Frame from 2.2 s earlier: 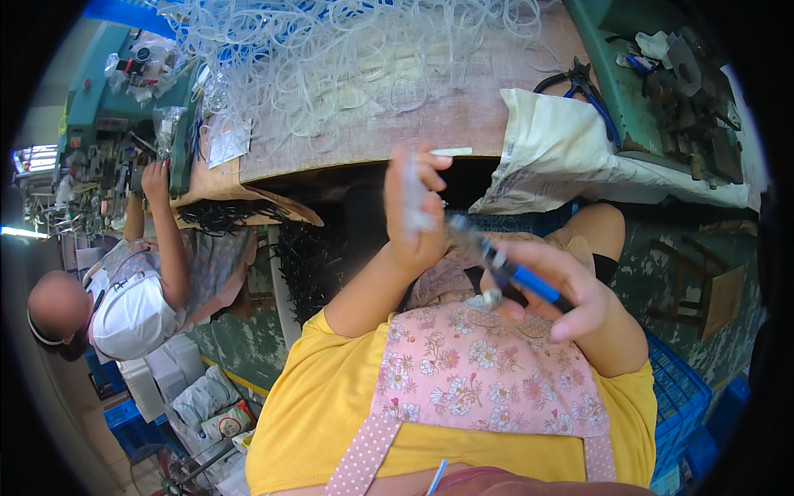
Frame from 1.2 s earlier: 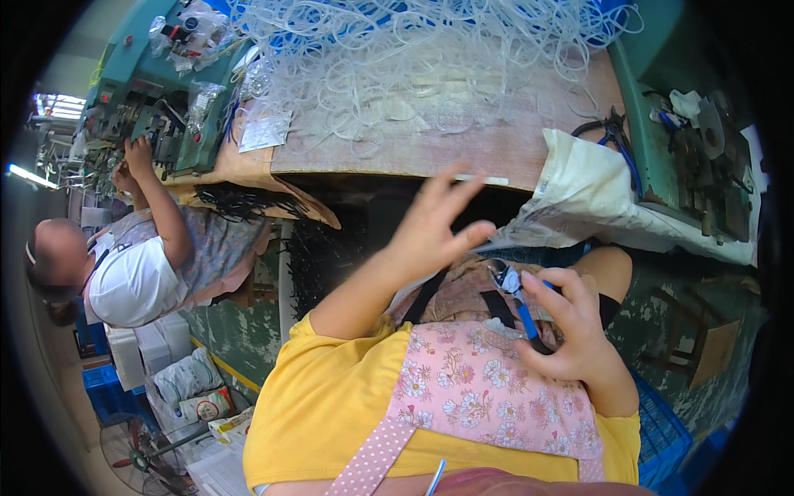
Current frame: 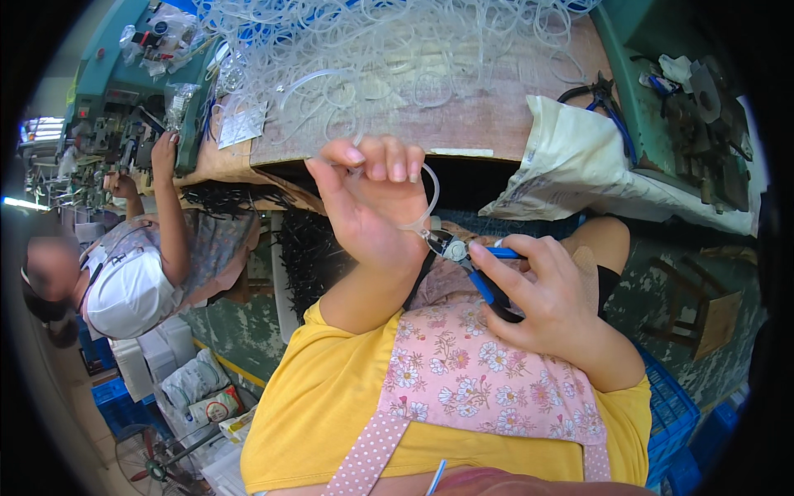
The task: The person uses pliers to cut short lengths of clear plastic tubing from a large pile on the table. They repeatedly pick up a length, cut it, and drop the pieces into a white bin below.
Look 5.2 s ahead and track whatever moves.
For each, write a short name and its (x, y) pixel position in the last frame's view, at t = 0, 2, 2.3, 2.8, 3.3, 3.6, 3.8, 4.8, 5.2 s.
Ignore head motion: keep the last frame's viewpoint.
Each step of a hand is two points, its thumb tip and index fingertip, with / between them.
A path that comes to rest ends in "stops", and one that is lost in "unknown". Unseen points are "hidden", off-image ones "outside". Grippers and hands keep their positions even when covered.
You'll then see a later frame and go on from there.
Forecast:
blue-handled cutting pliers: (478, 263) (543, 251) (493, 247) (482, 253) (481, 254) (482, 255) (482, 256) (514, 279) (505, 270)
clear looped plastic strap: (362, 149) (466, 213) (383, 147) (376, 153) (378, 153) (379, 153) (380, 153) (494, 170) hidden
left hand: (299, 164)/(347, 165) (481, 226)/(421, 165) (339, 176)/(363, 107) (342, 187)/(352, 116) (337, 191)/(352, 116) (340, 187)/(355, 115) (341, 186)/(357, 114) (479, 178)/(498, 157) (350, 77)/(348, 61)
right hand: (495, 301)/(471, 252) (592, 335)/(516, 237) (507, 295)/(489, 235) (499, 296)/(479, 243) (497, 297)/(480, 244) (500, 298)/(479, 245) (503, 294)/(481, 245) (517, 303)/(507, 262) (504, 310)/(499, 255)

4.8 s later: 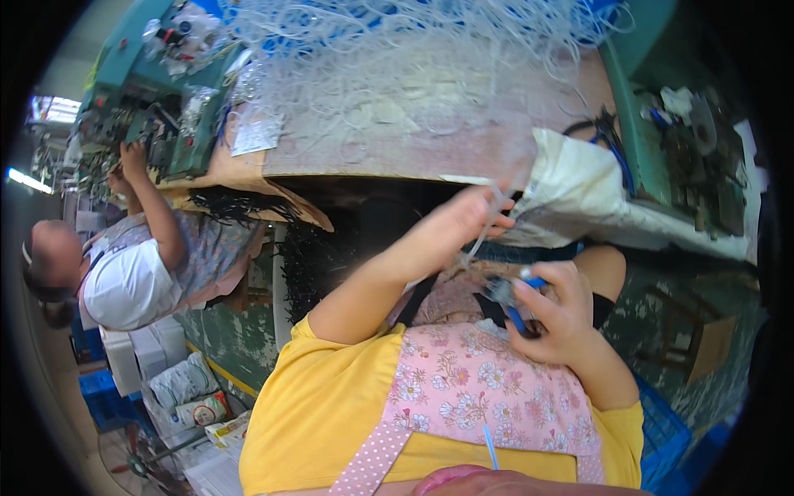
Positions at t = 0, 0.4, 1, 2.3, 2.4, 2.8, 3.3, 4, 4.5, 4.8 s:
blue-handled cutting pliers: (512, 301) (504, 293) (520, 288) (487, 284) (488, 284) (492, 285) (491, 287) (501, 285) (527, 253) (490, 282)
clear looped plastic strap: hidden hidden (321, 78) (389, 183) (389, 183) (395, 180) (402, 182) (469, 182) (418, 175) (403, 186)
left hand: (485, 205)/(503, 186) (367, 98)/(366, 82) (321, 85)/(318, 65) (293, 200)/(378, 104) (291, 201)/(376, 106) (293, 191)/(392, 101) (306, 187)/(403, 105) (409, 127)/(517, 138) (394, 169)/(421, 125) (346, 175)/(402, 118)
right hand: (514, 324)/(507, 284) (501, 331)/(499, 278) (507, 329)/(517, 258) (500, 325)/(485, 273) (500, 322)/(485, 271) (505, 319)/(491, 276) (508, 319)/(487, 276) (525, 320)/(504, 276) (521, 303)/(531, 227) (506, 319)/(490, 273)

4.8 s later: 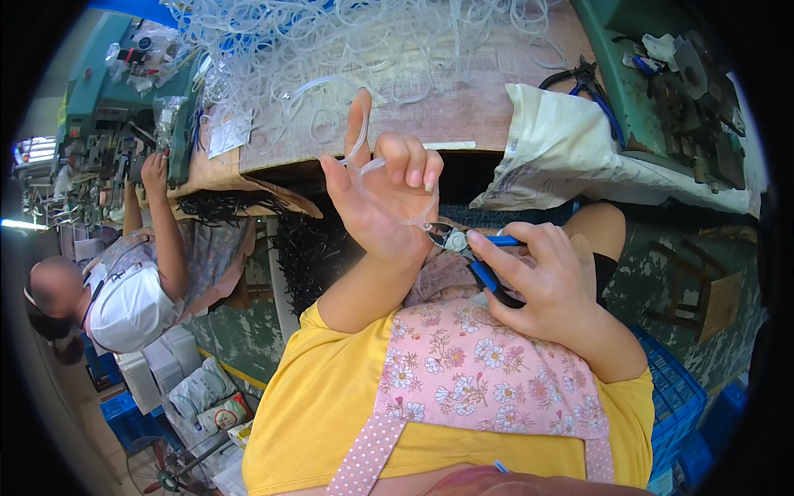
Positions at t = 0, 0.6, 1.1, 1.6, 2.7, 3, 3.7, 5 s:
blue-handled cutting pliers: (475, 252) (479, 247) (490, 262) (484, 266) (529, 212) (487, 232) (478, 247) (482, 246)
clear looped plastic strap: (366, 161) (401, 147) (439, 145) hidden hidden hidden hidden hidden
clear looped plastic strap: hidden hidden hidden hidden (259, 31) (380, 131) (367, 151) (399, 137)
left hand: (303, 160)/(357, 92) (361, 121)/(438, 94) (410, 112)/(487, 113) (363, 78)/(338, 63) (258, 37)/(266, 7) (346, 154)/(370, 92) (332, 194)/(338, 112) (354, 156)/(398, 96)
right hand: (499, 289)/(472, 243) (507, 272)/(474, 243) (511, 286)/(483, 249) (499, 301)/(475, 251) (520, 265)/(522, 186) (496, 278)/(486, 214) (495, 289)/(473, 238) (510, 277)/(475, 238)

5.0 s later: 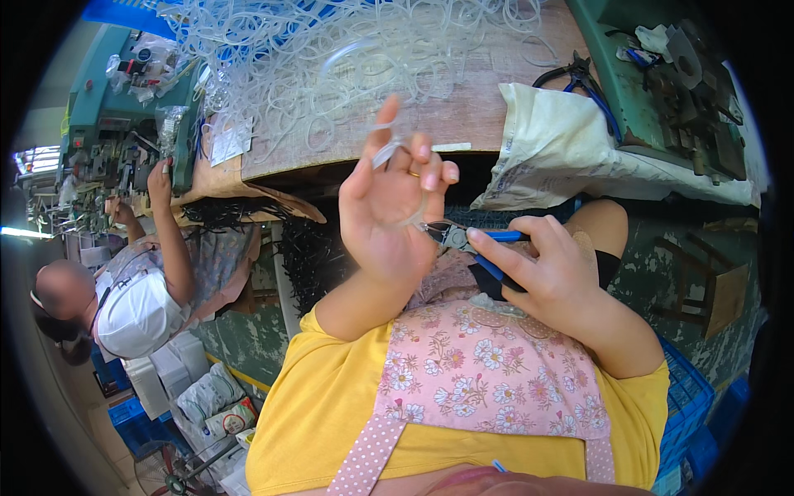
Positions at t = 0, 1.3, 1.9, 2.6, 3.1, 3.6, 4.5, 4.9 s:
blue-handled cutting pliers: (479, 247) (477, 247) (472, 251) (482, 241) (472, 263) (492, 272) (472, 249) (470, 253)
clear looped plastic strap: (391, 141) (347, 159) (341, 177) (432, 147) (382, 142) hidden hidden hidden
left hand: (347, 163)/(389, 102) (339, 145)/(354, 87) (335, 157)/(347, 91) (430, 132)/(483, 113) (376, 139)/(409, 95) (367, 109)/(362, 84) (299, 149)/(343, 160) (284, 174)/(335, 181)
right hand: (508, 277)/(470, 239) (499, 290)/(475, 234) (499, 289)/(466, 244) (517, 267)/(478, 243) (504, 298)/(472, 255) (504, 313)/(486, 259) (495, 287)/(468, 239) (493, 292)/(465, 245)

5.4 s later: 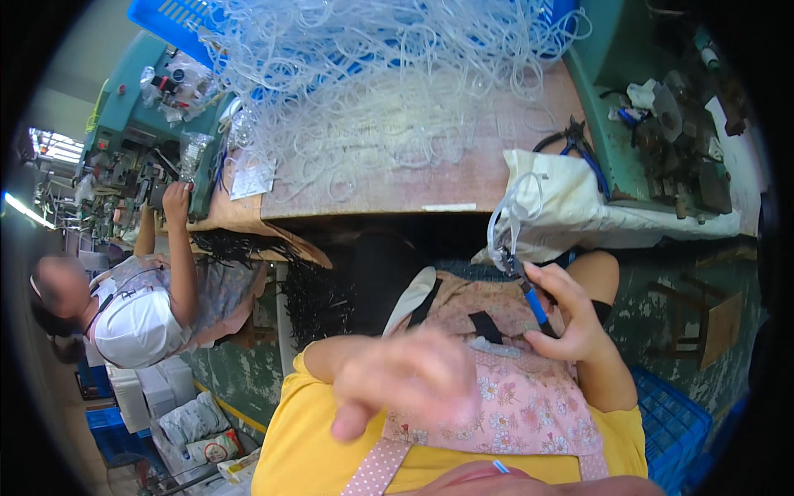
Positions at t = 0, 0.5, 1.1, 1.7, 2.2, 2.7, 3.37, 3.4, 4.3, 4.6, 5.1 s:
blue-handled cutting pliers: (530, 294) (507, 302) (502, 312) (499, 314) (521, 285) (480, 292) (474, 298) (475, 299) (516, 306) (494, 310) (529, 291)
clear looped plastic strap: (512, 218) (497, 219) (487, 227) (484, 227) (478, 240) (393, 200) (383, 212) (386, 211) hidden hidden hidden
left hand: (299, 435)/(450, 424) (342, 450)/(473, 473) (415, 420)/(477, 477) (414, 419)/(475, 473) (489, 273)/(402, 221) (383, 231)/(383, 150) (373, 257)/(360, 157) (373, 256)/(365, 156) (472, 257)/(473, 223) (433, 79)/(395, 57) (393, 120)/(337, 100)
right hand: (525, 339)/(520, 270) (509, 345)/(503, 280) (505, 350)/(495, 288) (503, 353)/(491, 290) (541, 350)/(508, 264) (495, 330)/(477, 284) (497, 328)/(471, 289) (499, 327)/(470, 290) (522, 334)/(507, 289) (505, 342)/(488, 296) (518, 326)/(524, 255)

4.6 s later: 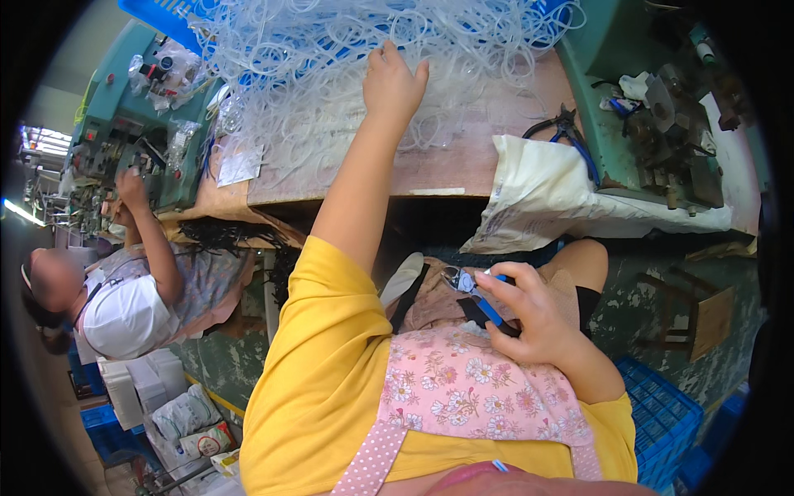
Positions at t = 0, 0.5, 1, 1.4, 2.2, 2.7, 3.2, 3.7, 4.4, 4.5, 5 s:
blue-handled cutting pliers: (483, 294) (518, 276) (467, 274) (466, 280) (469, 279) (468, 283) (498, 275) (490, 306) (461, 289) stops
clear looped plastic strap: hidden (342, 112) (390, 176) (378, 193) (378, 190) (381, 195) (414, 188) (436, 237) (369, 205) stops
left hand: (423, 64)/(386, 42) (381, 104)/(326, 84) (368, 189)/(397, 134) (356, 213)/(372, 136) (351, 209)/(367, 134) (362, 214)/(373, 140) (393, 190)/(433, 146) (467, 249)/(405, 180) (366, 213)/(356, 144) stops
right hand: (495, 327)/(477, 279) (508, 311)/(513, 239) (481, 309)/(462, 261) (480, 318)/(462, 270) (488, 316)/(471, 269) (484, 317)/(463, 271) (497, 305)/(491, 252) (513, 361)/(477, 285) (484, 323)/(457, 279) stops

